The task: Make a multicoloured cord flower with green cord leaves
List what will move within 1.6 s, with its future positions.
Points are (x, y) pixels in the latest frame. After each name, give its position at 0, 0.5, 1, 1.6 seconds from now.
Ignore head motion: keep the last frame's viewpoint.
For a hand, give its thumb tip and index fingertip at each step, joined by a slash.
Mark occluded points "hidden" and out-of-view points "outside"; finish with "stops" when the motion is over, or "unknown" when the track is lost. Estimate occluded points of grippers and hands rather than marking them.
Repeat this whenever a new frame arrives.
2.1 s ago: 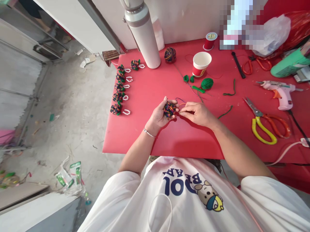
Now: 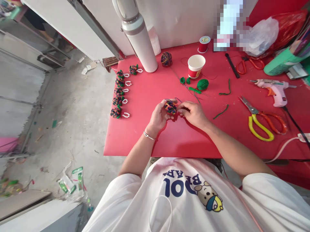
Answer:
left hand: (166, 98)/(175, 101) (168, 105)/(176, 99) (173, 106)/(174, 101) (176, 108)/(173, 104)

